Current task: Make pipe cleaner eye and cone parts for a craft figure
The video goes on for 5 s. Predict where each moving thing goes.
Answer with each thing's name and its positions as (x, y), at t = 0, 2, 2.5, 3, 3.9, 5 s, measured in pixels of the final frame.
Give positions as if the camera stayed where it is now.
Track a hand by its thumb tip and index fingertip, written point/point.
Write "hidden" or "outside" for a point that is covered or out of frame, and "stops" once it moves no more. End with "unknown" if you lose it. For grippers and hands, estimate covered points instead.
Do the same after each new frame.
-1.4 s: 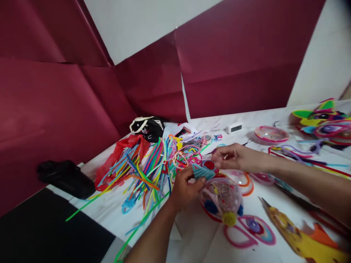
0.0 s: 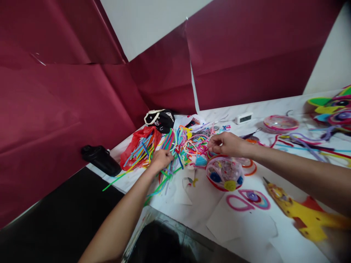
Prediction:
turquoise woven pipe cleaner triangle: (201, 161) (200, 161) (200, 158) (200, 138) (219, 117) (192, 135)
long light blue pipe cleaner: hidden (311, 108) outside outside outside hidden
left hand: (173, 159)/(173, 161) (198, 157)/(199, 157) (201, 160)/(197, 155) (198, 139)/(191, 143) (213, 119)/(210, 118) (191, 136)/(189, 138)
right hand: (212, 150)/(210, 151) (279, 109)/(268, 123) outside unknown

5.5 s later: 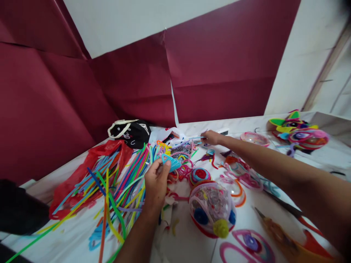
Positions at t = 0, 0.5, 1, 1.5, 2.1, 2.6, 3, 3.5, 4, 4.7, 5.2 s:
turquoise woven pipe cleaner triangle: (171, 164) (205, 163) (315, 200) (333, 215) (347, 223) (346, 223) (346, 221) (345, 221) (342, 222) outside outside
long light blue pipe cleaner: hidden (288, 132) hidden hidden hidden outside outside outside outside hidden outside
short turquoise pipe cleaner piece: (197, 139) (242, 135) outside (342, 204) (342, 200) hidden hidden hidden hidden hidden hidden
left hand: (171, 162)/(169, 164) (206, 165)/(200, 156) (324, 207)/(301, 185) (350, 225)/(330, 200) outside/(340, 209) (348, 210)/(338, 212) (346, 205)/(332, 213) (342, 198)/(335, 204) (341, 203)/(325, 207) outside/(338, 217) outside
right hand: (201, 143)/(200, 140) (249, 142)/(248, 145) unknown

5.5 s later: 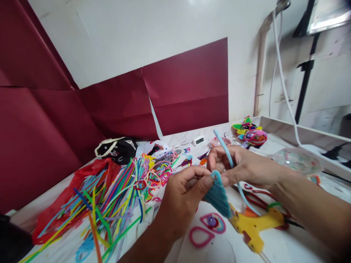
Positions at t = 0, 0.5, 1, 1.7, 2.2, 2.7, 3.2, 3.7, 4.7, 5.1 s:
turquoise woven pipe cleaner triangle: (218, 195) (206, 178) (206, 177) (204, 176) (204, 173) (206, 172) (206, 175) (205, 180) (208, 185) (208, 185)
long light blue pipe cleaner: (231, 164) (238, 161) (238, 163) (236, 164) (235, 161) (234, 161) (231, 164) stops
left hand: (215, 178)/(216, 184) (201, 169)/(203, 172) (202, 169)/(202, 172) (201, 167)/(200, 169) (201, 166)/(198, 164) (203, 167)/(198, 164) (204, 169)/(200, 167) (197, 165)/(200, 172) (202, 170)/(204, 172) (206, 172)/(203, 172)
right hand: (219, 186)/(216, 172) (211, 170)/(212, 174) (209, 171)/(210, 174) (207, 168)/(211, 175) (207, 166)/(209, 172) (206, 167)/(209, 170) (205, 167)/(212, 175) (206, 169)/(211, 175) (207, 178)/(217, 179) (206, 178)/(215, 179)

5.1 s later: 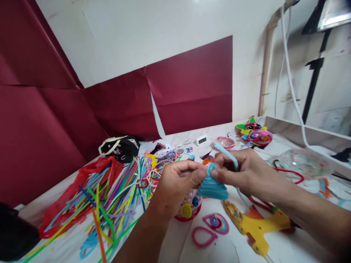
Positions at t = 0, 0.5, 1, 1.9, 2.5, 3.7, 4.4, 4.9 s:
turquoise woven pipe cleaner triangle: (212, 185) (213, 185) (212, 185) (211, 180) (209, 169) (201, 161) (164, 149) (153, 147)
long light blue pipe cleaner: (236, 163) (236, 163) (236, 164) (234, 161) (237, 153) (247, 146) (240, 142) (227, 137)
left hand: (210, 171)/(207, 172) (212, 171)/(207, 172) (209, 170)/(206, 173) (205, 168)/(205, 171) (208, 165)/(206, 162) (199, 160)/(194, 148) (161, 150)/(157, 138) (149, 147)/(145, 136)
right hand: (210, 177)/(220, 179) (211, 176)/(220, 178) (210, 176)/(218, 178) (208, 172)/(216, 176) (211, 158)/(220, 165) (219, 147)/(218, 151) (222, 145)/(223, 148) (184, 151)/(185, 148)

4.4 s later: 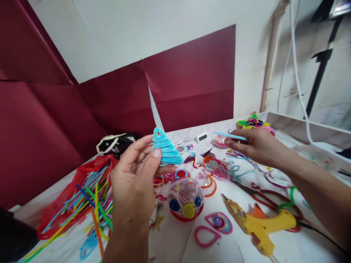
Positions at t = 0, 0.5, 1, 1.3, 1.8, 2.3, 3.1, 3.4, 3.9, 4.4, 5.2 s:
turquoise woven pipe cleaner triangle: (165, 149) (152, 146) (157, 146) (176, 152) (210, 172) (206, 172) (208, 169) (207, 170) (207, 173) (207, 176) (209, 186)
long light blue pipe cleaner: (245, 140) (231, 134) (217, 129) (210, 126) (244, 147) (249, 148) (240, 152) (238, 153) (236, 155) (234, 158) (238, 160)
short turquoise pipe cleaner piece: hidden (184, 145) (187, 139) (191, 132) (211, 152) (214, 151) (210, 156) (210, 157) (209, 159) (208, 161) hidden
left hand: (162, 149)/(157, 136) (148, 146)/(144, 134) (153, 146)/(149, 134) (173, 150)/(171, 141) (208, 167)/(205, 154) (205, 164)/(206, 155) (206, 161)/(204, 156) (205, 162)/(204, 157) (208, 162)/(205, 157) (207, 163)/(206, 167) (212, 168)/(214, 173)
right hand: (225, 143)/(227, 146) (185, 149)/(185, 146) (179, 143)/(180, 141) (192, 133)/(192, 134) (215, 156)/(216, 158) (220, 154)/(225, 160) (213, 158)/(217, 160) (211, 162)/(214, 155) (211, 167)/(220, 169) (210, 170)/(217, 169) (217, 173)/(217, 173)

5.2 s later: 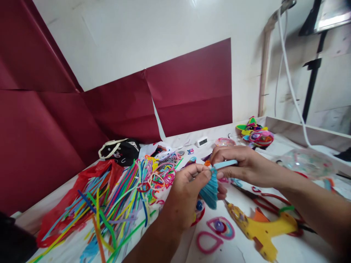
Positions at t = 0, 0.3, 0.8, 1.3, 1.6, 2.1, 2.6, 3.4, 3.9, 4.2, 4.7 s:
turquoise woven pipe cleaner triangle: (210, 188) (206, 184) (207, 183) (207, 182) (208, 183) (209, 184) (210, 184) (209, 185) (212, 194) stops
short turquoise pipe cleaner piece: hidden hidden hidden hidden hidden hidden (210, 168) (210, 169) (212, 174) (213, 175) hidden
left hand: (212, 170)/(214, 175) (208, 166)/(208, 170) (209, 169)/(209, 174) (208, 170)/(209, 175) (209, 169)/(209, 173) (211, 169)/(208, 163) (213, 171)/(208, 170) (204, 166)/(207, 172) (208, 167)/(210, 177) (213, 170)/(212, 178) (213, 171)/(210, 178)
right hand: (217, 175)/(216, 175) (212, 171)/(219, 173) (213, 177)/(214, 180) (213, 176)/(219, 181) (215, 177)/(215, 179) (215, 176)/(219, 183) (215, 173)/(222, 180) (216, 174)/(227, 178) (216, 181)/(235, 182) stops

